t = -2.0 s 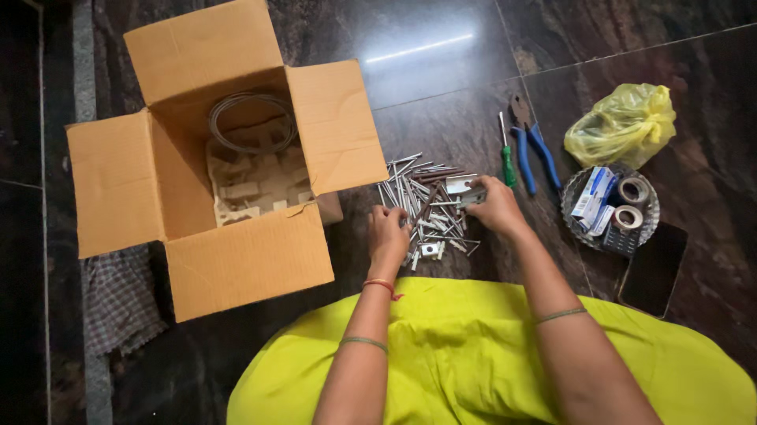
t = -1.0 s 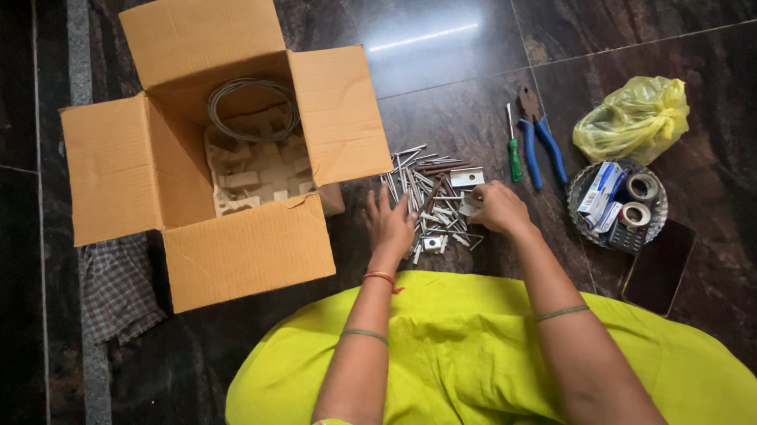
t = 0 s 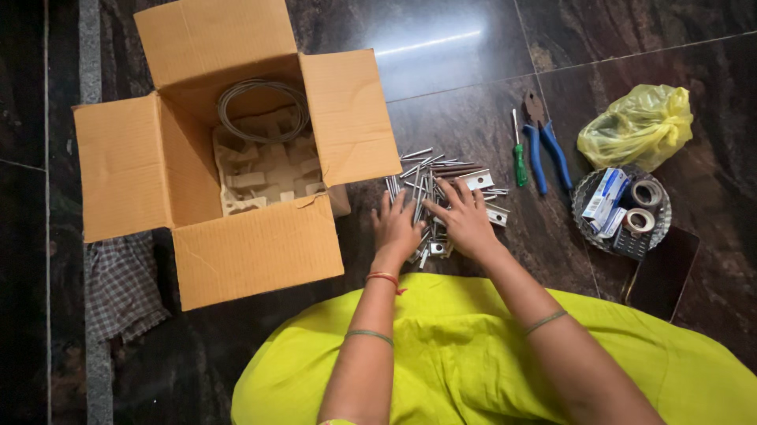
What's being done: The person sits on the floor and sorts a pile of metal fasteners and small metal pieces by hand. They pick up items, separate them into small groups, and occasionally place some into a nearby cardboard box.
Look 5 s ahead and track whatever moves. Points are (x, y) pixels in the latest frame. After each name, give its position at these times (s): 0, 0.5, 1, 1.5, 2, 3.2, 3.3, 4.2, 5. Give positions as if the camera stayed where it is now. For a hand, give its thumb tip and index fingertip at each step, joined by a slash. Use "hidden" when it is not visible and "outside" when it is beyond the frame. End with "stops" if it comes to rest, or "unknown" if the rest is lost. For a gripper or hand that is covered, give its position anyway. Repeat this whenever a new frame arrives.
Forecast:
silver metal bracket with hole: (497, 216) (497, 216) (497, 216) (497, 216) hidden (500, 212) (499, 210) (462, 197) (409, 195)
pile of steel nails and fasteners: (433, 203) (435, 203) (438, 203) (440, 204) (439, 211) (451, 208) stops
left hand: (423, 225)/(413, 203) (422, 223)/(414, 202) (409, 216)/(394, 188) (415, 216)/(398, 190) (421, 227)/(401, 202) (426, 223)/(411, 202) (429, 220)/(417, 206) (446, 205)/(444, 210) (405, 194)/(408, 193)
right hand: (448, 219)/(426, 201) (468, 212)/(444, 192) (498, 196)/(487, 173) (415, 175)/(410, 148) (422, 190)/(418, 166) (503, 224)/(507, 196) (504, 218)/(504, 195) (451, 214)/(462, 208) (476, 203)/(476, 196)

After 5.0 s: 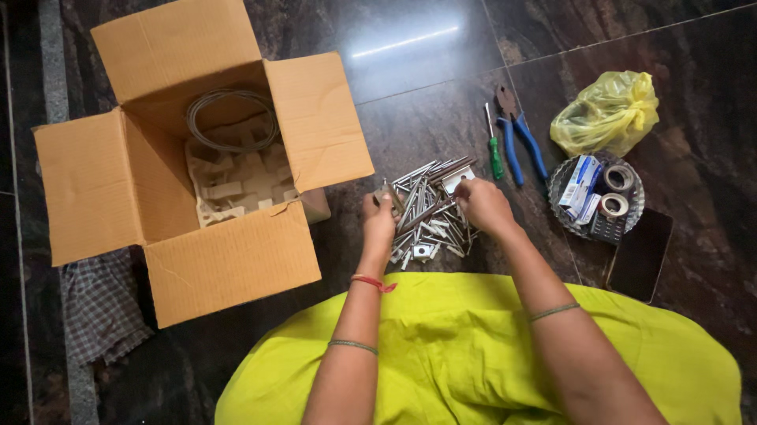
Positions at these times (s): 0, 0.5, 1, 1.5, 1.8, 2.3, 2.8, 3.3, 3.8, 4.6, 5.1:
silver metal bracket with hole: (386, 197) (385, 198) (380, 197) (385, 197) (386, 195) (388, 191) (385, 201) (400, 209) (393, 216) (396, 212) (396, 209)
green-handled screwdriver: (493, 144) (493, 144) (493, 144) (493, 144) (497, 136) (498, 129) (506, 136) stops
left hand: (387, 195)/(389, 194) (394, 208)/(387, 192) (389, 202)/(375, 191) (397, 199)/(375, 188) (399, 200)/(380, 188) (403, 200)/(385, 188) (386, 211)/(380, 194) (401, 213)/(396, 196) (391, 217)/(387, 197) (398, 207)/(396, 202) (398, 206)/(397, 200)
right hand: (457, 200)/(457, 194) (456, 202)/(454, 193) (457, 210)/(456, 203) (493, 166)/(503, 142) (499, 167)/(491, 145) (485, 165)/(482, 142) (429, 190)/(433, 161) (432, 206)/(432, 176) (449, 220)/(449, 195) (462, 219)/(459, 211) (456, 207)/(455, 202)

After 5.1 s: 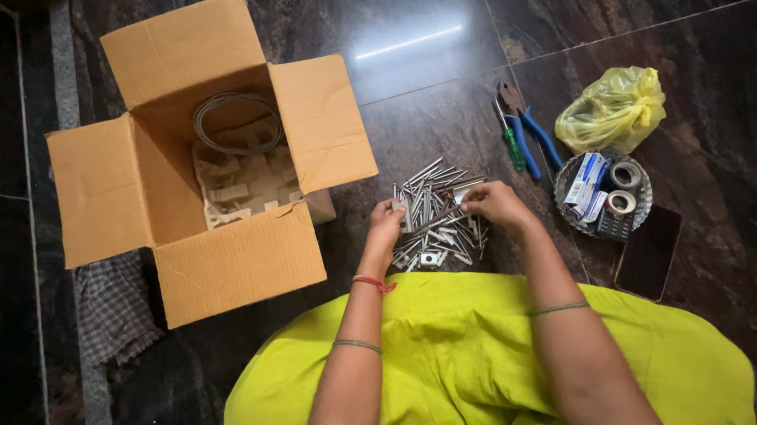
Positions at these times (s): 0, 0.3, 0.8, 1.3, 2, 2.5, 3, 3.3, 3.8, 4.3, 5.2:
silver metal bracket with hole: (401, 210) (402, 214) (389, 209) (388, 208) (391, 209) (388, 209) (383, 210) (358, 210) (376, 212) (380, 208) (388, 201)
long rusty metal rod: (433, 222) (436, 216) (456, 182) (451, 202) (431, 229) (421, 223) (422, 224) (419, 219) (417, 221) (429, 223) (429, 223)
left hand: (403, 208)/(401, 202) (403, 211)/(401, 205) (394, 203)/(389, 199) (386, 202)/(391, 199) (389, 201)/(392, 200) (386, 200)/(392, 198) (383, 201)/(389, 202) (355, 204)/(359, 203) (385, 209)/(380, 207) (389, 206)/(383, 204) (399, 196)/(399, 196)
right hand: (461, 208)/(459, 203) (459, 188)/(458, 190) (493, 157)/(489, 160) (465, 165)/(460, 163) (436, 204)/(429, 197) (430, 232)/(438, 221) (438, 222)/(443, 215) (431, 225)/(436, 216) (434, 222)/(438, 213) (452, 217)/(448, 213) (474, 210)/(473, 203)

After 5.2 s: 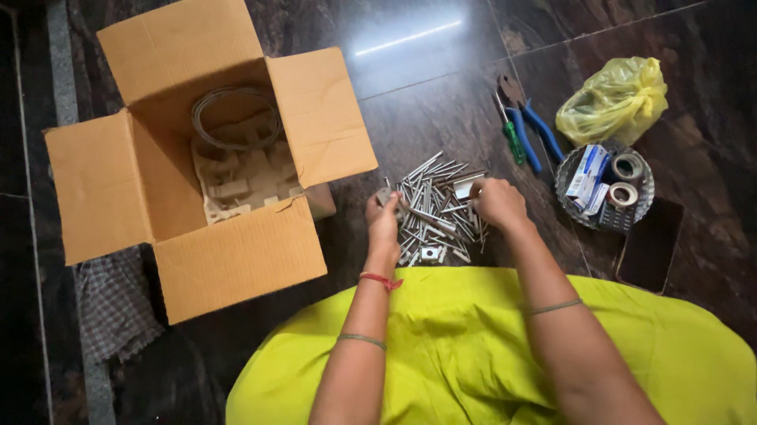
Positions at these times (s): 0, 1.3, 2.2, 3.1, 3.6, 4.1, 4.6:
silver metal bracket with hole: (386, 197) (377, 206) (393, 202) (400, 206) stops
left hand: (397, 192)/(397, 191) (383, 198)/(381, 200) (391, 204)/(382, 188) (391, 212)/(390, 195) (404, 213)/(399, 191) (402, 216)/(386, 197) (388, 213)/(390, 209)
right hand: (472, 206)/(471, 199) (431, 221)/(437, 215) (443, 212)/(447, 206) (426, 227)/(432, 220) (435, 203)/(440, 204) (439, 212)/(444, 205) (440, 217)/(445, 211)

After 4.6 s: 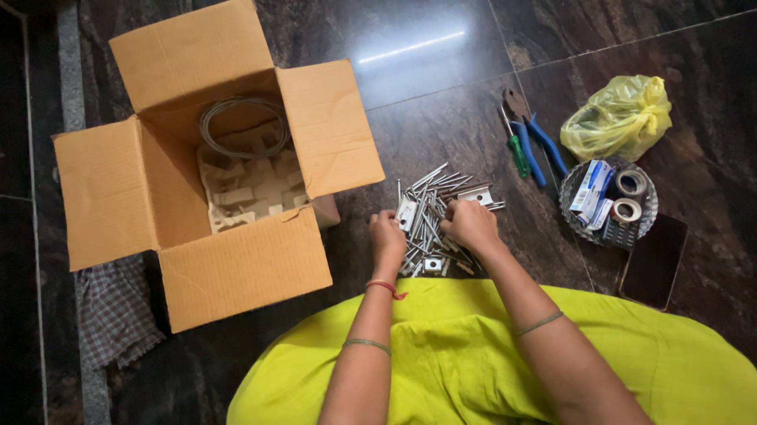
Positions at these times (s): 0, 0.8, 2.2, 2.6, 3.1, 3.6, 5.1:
silver metal bracket with hole: (407, 214) (431, 243) (438, 230) (432, 224) (417, 229) (424, 239) (421, 231)
left hand: (393, 219)/(395, 215) (412, 239)/(419, 236) (416, 227)/(407, 231) (405, 213)/(401, 218) (402, 211)/(403, 204) (426, 219)/(420, 213) (416, 219)/(407, 211)
right hand: (446, 224)/(451, 219) (449, 224)/(451, 219) (443, 247)/(455, 227) (430, 242)/(449, 224) (411, 246)/(436, 230) (441, 198)/(442, 195) (466, 207)/(463, 198)

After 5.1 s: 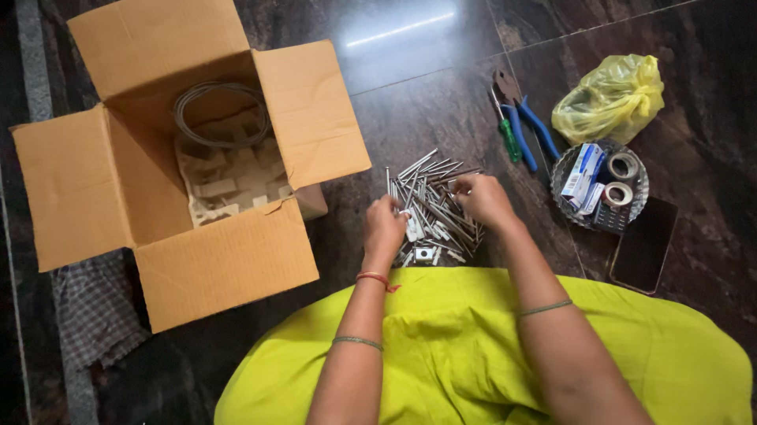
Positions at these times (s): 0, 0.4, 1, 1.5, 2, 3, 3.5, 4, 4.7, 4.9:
silver metal bracket with hole: (413, 224) (414, 228) (409, 203) (408, 196) (407, 196) (410, 199) (395, 217) (398, 232) (409, 218) (407, 221)
silver metal bracket with hole: hidden (457, 189) (460, 186) (418, 192) (409, 192) (404, 191) (389, 212) (395, 229) (407, 215) (407, 218)
small square metal clamp: (423, 253) (423, 253) (423, 253) (423, 253) (423, 253) (423, 253) (420, 259) (434, 227) (409, 207) (406, 210)
left hand: (408, 212)/(399, 205) (407, 220)/(399, 222) (412, 201)/(411, 196) (408, 195)/(411, 184) (399, 188)/(407, 186) (405, 181)/(414, 180) (385, 198)/(392, 198) (393, 210)/(398, 215) (390, 201)/(406, 199) (393, 200)/(406, 199)
right hand: (458, 199)/(455, 190) (463, 193)/(462, 184) (472, 193)/(466, 191) (423, 194)/(426, 185) (410, 202)/(417, 183) (441, 188)/(439, 187) (427, 268)/(428, 250) (430, 244)/(434, 225) (417, 213)/(417, 203) (414, 219)/(416, 213)

